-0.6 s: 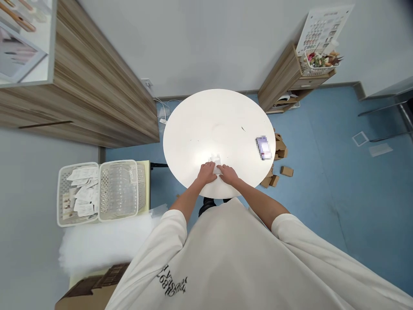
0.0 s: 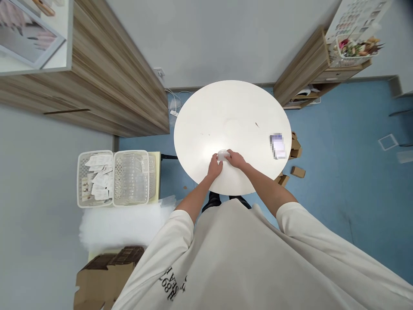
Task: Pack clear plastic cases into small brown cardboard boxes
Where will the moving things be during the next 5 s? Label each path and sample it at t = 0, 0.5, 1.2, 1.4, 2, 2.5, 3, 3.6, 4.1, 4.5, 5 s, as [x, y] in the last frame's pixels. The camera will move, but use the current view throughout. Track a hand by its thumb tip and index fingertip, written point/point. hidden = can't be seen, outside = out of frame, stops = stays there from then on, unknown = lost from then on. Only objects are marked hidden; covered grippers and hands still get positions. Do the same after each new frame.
clear plastic case in white wrap: [223, 155] [223, 153] [192, 149] stops
left hand: [221, 162]/[218, 154] [219, 168]/[221, 156] [194, 163]/[194, 149] [195, 163]/[195, 150] [197, 165]/[197, 153] [208, 192]/[207, 180] [198, 218]/[191, 206] [158, 257]/[151, 247] [139, 286]/[129, 283] [142, 288]/[132, 282] [141, 290]/[133, 282]
right hand: [226, 157]/[227, 154] [227, 155]/[229, 153] [200, 156]/[197, 147] [201, 157]/[198, 148] [219, 163]/[215, 157] [227, 182]/[222, 177] [213, 201]/[206, 197] [169, 236]/[162, 232] [137, 273]/[130, 276] [139, 279]/[134, 278] [139, 279]/[137, 279]

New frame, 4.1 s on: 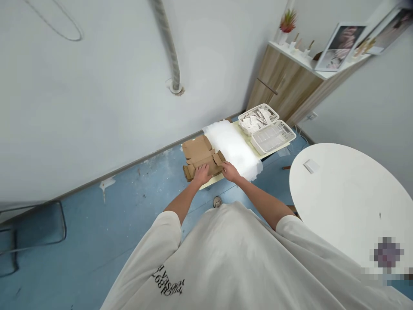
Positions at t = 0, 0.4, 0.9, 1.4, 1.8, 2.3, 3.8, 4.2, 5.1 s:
small brown cardboard box: [201, 155] [200, 156] [201, 156] [200, 155] [200, 154] [198, 151] [352, 199] [350, 197] [329, 193]
left hand: [213, 175]/[211, 168] [209, 178]/[207, 170] [207, 179]/[207, 170] [204, 175]/[206, 172] [202, 174]/[204, 171] [197, 170]/[201, 167] [322, 206]/[338, 200] [323, 199]/[335, 195] [307, 196]/[313, 187]
right hand: [224, 170]/[218, 166] [215, 174]/[212, 170] [215, 173]/[213, 172] [215, 170]/[213, 172] [215, 167]/[212, 168] [215, 163]/[213, 161] [355, 228]/[361, 216] [352, 222]/[355, 213] [326, 215]/[334, 213]

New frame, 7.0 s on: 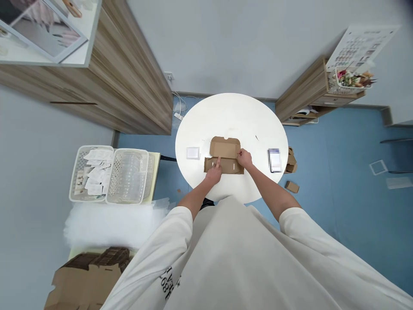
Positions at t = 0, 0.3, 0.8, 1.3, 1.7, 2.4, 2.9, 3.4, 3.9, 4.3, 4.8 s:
left hand: [220, 173]/[220, 169] [217, 174]/[220, 169] [218, 175]/[221, 169] [205, 171]/[207, 161] [209, 168]/[210, 164] [218, 174]/[218, 166] [213, 172]/[214, 171] [212, 172]/[213, 171] [214, 175]/[217, 157] stops
right hand: [240, 156]/[238, 154] [237, 157]/[237, 155] [225, 173]/[230, 157] [225, 174]/[229, 157] [225, 175]/[229, 158] [224, 174]/[229, 157] [225, 175]/[229, 157] [225, 175]/[229, 157] [225, 174]/[229, 157] [237, 173]/[237, 162] [239, 171]/[238, 161]

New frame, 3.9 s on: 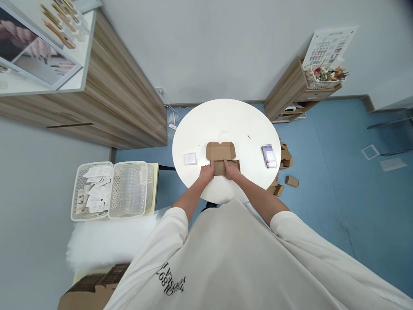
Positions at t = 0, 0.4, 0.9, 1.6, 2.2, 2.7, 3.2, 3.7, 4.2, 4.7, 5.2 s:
clear plastic case in white wrap: [190, 158] [190, 158] [190, 158] [190, 158] [190, 158] [190, 158] [189, 157] [191, 159] [200, 160] [223, 168] [223, 168]
left hand: [213, 177]/[214, 160] [211, 176]/[213, 161] [212, 177]/[214, 160] [212, 177]/[214, 160] [212, 177]/[214, 160] [212, 176]/[214, 161] [197, 163]/[194, 159] [192, 161]/[186, 160] [198, 163]/[195, 161] [220, 169]/[222, 166] [219, 168]/[220, 165]
right hand: [224, 175]/[225, 159] [235, 173]/[233, 162] [236, 170]/[234, 161] [231, 168]/[232, 164] [232, 169]/[230, 163] [228, 174]/[227, 160] stops

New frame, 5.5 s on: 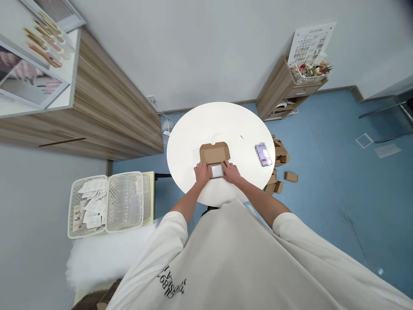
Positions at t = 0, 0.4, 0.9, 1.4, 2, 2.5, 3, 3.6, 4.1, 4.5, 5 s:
small brown cardboard box: [215, 160] [215, 161] [216, 162] [217, 168] [217, 175] [217, 174] [217, 165] stops
left hand: [209, 167]/[209, 166] [200, 159]/[201, 159] [199, 155]/[204, 160] [200, 162]/[206, 166] [208, 186]/[210, 180] [210, 187]/[209, 176] [206, 169]/[205, 163] [205, 167]/[207, 161] [204, 168]/[207, 161] [206, 168]/[208, 161] [206, 174]/[205, 161]
right hand: [224, 175]/[222, 163] [229, 158]/[232, 152] [229, 153]/[226, 156] [232, 156]/[225, 161] [228, 182]/[226, 176] [227, 181]/[226, 174] [228, 169]/[227, 161] [229, 166]/[227, 160] [229, 165]/[227, 159] [228, 166]/[226, 158] [223, 173]/[226, 158]

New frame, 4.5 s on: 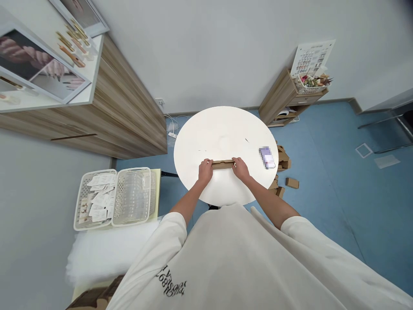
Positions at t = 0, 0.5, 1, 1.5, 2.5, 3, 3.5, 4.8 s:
small brown cardboard box: [223, 164] [222, 164] [222, 171] [221, 172] [276, 170] [313, 159] [306, 164] hidden
left hand: [212, 168]/[214, 161] [212, 173]/[211, 160] [213, 183]/[214, 174] [216, 186]/[216, 178] [272, 184]/[272, 174] [307, 173]/[305, 160] [298, 175]/[296, 162] [194, 201]/[192, 191]
right hand: [233, 166]/[232, 159] [228, 173]/[232, 159] [230, 178]/[230, 173] [228, 181]/[229, 176] [287, 182]/[285, 177] [317, 174]/[319, 168] [307, 177]/[304, 173] [207, 194]/[204, 188]

